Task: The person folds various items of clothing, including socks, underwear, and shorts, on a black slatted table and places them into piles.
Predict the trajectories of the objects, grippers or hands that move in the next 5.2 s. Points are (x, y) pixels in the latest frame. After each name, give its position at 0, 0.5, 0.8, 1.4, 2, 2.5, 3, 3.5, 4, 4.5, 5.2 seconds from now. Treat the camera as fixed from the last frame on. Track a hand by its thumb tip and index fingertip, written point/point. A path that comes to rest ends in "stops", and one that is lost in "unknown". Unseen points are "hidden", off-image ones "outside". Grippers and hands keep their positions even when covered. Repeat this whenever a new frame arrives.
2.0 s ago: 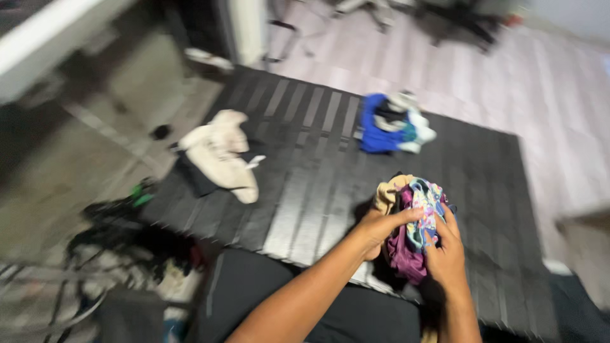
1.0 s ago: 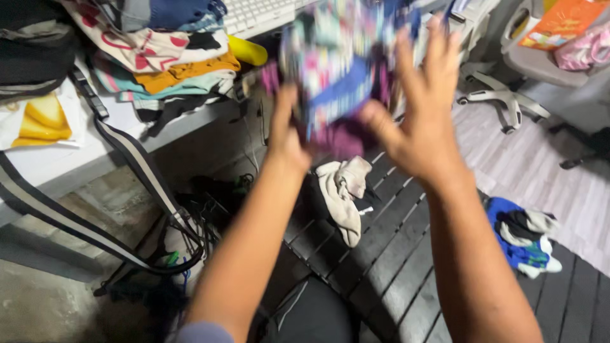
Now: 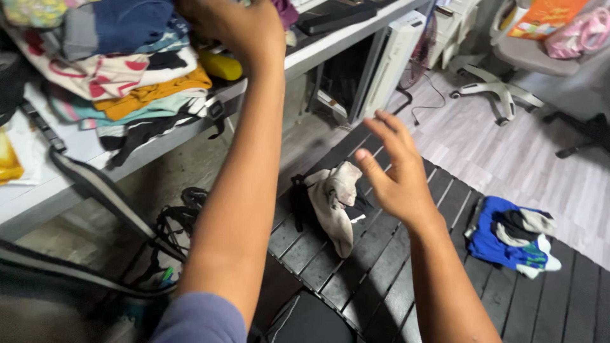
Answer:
blue underwear bundle with black and grey socks: (512, 236) (512, 236) (527, 226) (514, 224) (425, 217) (420, 219) (403, 216) (398, 125) hidden hidden outside
cream socks bundled with black underwear: (331, 203) (331, 203) (367, 200) (360, 206) (362, 201) (356, 205) (339, 207) (314, 208) (312, 210) (311, 210) (323, 197)
left hand: outside (360, 202)/(347, 154) (378, 219)/(367, 174) (357, 201)/(355, 173) (372, 199)/(319, 174) (364, 202)/(323, 183) (346, 202)/(311, 177) (319, 204)/(276, 186) (317, 210)/(279, 193) (317, 210)/(278, 192) (312, 201)/(295, 163)
right hand: (359, 154)/(368, 121) (484, 216)/(539, 192) (488, 247)/(550, 224) (492, 245)/(525, 214) (414, 245)/(437, 208) (413, 250)/(431, 211) (401, 245)/(416, 205) (422, 138)/(445, 114) unknown

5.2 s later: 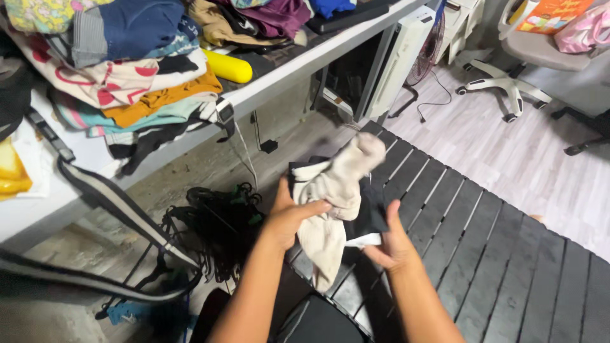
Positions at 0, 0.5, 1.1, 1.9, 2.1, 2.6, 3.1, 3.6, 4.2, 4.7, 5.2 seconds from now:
cream socks bundled with black underwear: (335, 202) (371, 208) (365, 214) (361, 198) (344, 200) outside outside hidden hidden hidden hidden
left hand: (325, 206)/(305, 167) (329, 210)/(300, 196) (365, 223)/(350, 188) (361, 191)/(335, 176) (344, 197)/(320, 184) outside outside (308, 234)/(307, 214) (413, 285)/(410, 244) (431, 278)/(421, 233) outside
right hand: (391, 204)/(350, 199) (394, 203)/(384, 188) (373, 221)/(381, 194) (377, 219)/(395, 186) (356, 231)/(373, 189) (19, 302)/outside outside (356, 246)/(357, 224) outside/(534, 338) outside/(544, 340) outside

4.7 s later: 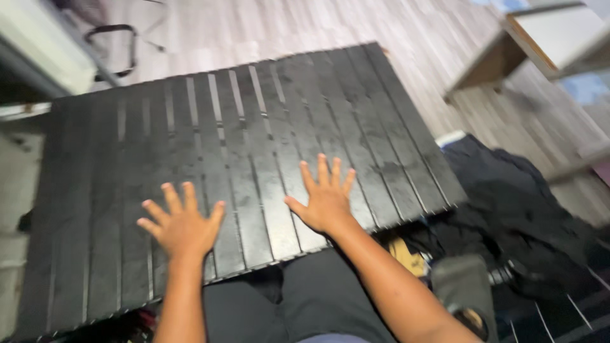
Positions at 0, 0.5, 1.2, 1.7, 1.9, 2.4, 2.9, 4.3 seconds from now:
black Russell shorts: (510, 246) (510, 246) outside (251, 219) (249, 220) (249, 232) (258, 239) (270, 243)
left hand: (222, 206)/(184, 185) (312, 214)/(299, 185) (338, 232)/(332, 205) (209, 224)/(214, 209) (170, 246)/(169, 234) (199, 278)/(192, 263) (182, 254)/(193, 243) (102, 255)/(87, 228)
right hand: (288, 203)/(307, 164) (512, 228)/(559, 216) outside (300, 235)/(300, 192) (302, 235)/(316, 228) (293, 244)/(290, 216) (331, 202)/(344, 203) (407, 135)/(407, 133)

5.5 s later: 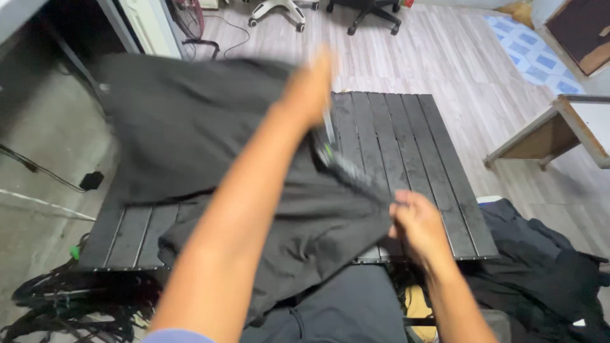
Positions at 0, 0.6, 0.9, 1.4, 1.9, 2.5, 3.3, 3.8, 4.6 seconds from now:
black Russell shorts: (248, 181) (280, 204) (289, 199) (292, 191) (299, 189) (298, 207) (300, 214) (305, 180) (305, 163)
left hand: (312, 86)/(318, 57) (255, 181)/(246, 161) (232, 169)/(219, 151) (251, 148)/(239, 127) (254, 212)/(253, 182) (210, 303)/(250, 290) (224, 303)/(229, 292) (215, 139)/(223, 147) (232, 180)/(231, 160)
right hand: (393, 210)/(395, 195) (334, 189)/(330, 171) (342, 179)/(354, 161) (335, 145)/(352, 127) (359, 196)/(357, 169) (416, 270)/(379, 244) (416, 248)/(408, 234) (408, 157)/(400, 162) (385, 188)/(400, 157)

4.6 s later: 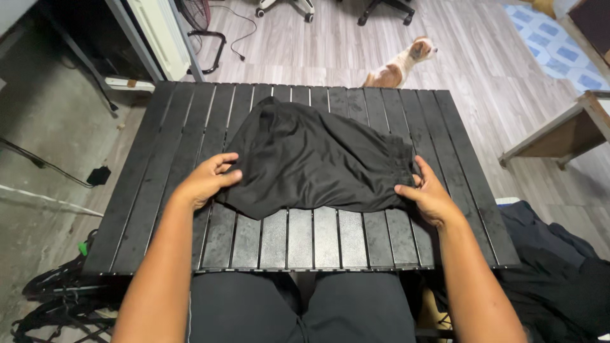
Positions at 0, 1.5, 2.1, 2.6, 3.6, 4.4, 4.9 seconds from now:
black Russell shorts: (315, 162) (339, 202) (342, 207) (332, 207) (286, 208) (294, 206) (288, 205)
left hand: (238, 179)/(237, 157) (285, 139)/(280, 120) (286, 221)/(268, 186) (297, 239)/(279, 207) (262, 213)/(248, 197) (295, 191)/(283, 157) (265, 191)/(269, 184)
right hand: (399, 191)/(415, 158) (424, 161)/(444, 153) (396, 195)/(420, 177) (428, 218)/(447, 219) (306, 224)/(309, 203) (304, 241)/(301, 214) (304, 244)/(302, 216)

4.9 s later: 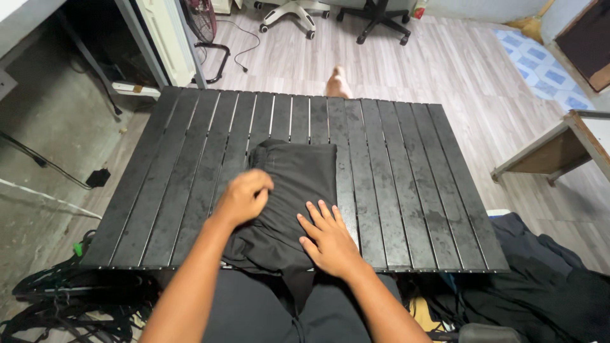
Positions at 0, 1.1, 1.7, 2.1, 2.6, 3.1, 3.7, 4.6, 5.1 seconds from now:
black Russell shorts: (286, 205) (284, 240) (285, 210) (283, 212) (292, 262) (252, 215) (180, 135) (177, 116) (174, 123)
left hand: (264, 190)/(268, 184) (234, 275)/(246, 258) (247, 175)/(228, 157) (262, 210)/(223, 174) (257, 237)/(229, 213) (232, 187)/(209, 162) (210, 141)/(181, 129) (204, 141)/(178, 127) (286, 208)/(273, 184)
right hand: (301, 242)/(299, 215) (330, 282)/(312, 255) (337, 184)/(342, 170) (331, 200)/(338, 170) (339, 237)/(333, 220) (299, 217)/(299, 195) (292, 212)/(293, 198) (293, 213)/(294, 200) (296, 213)/(318, 185)

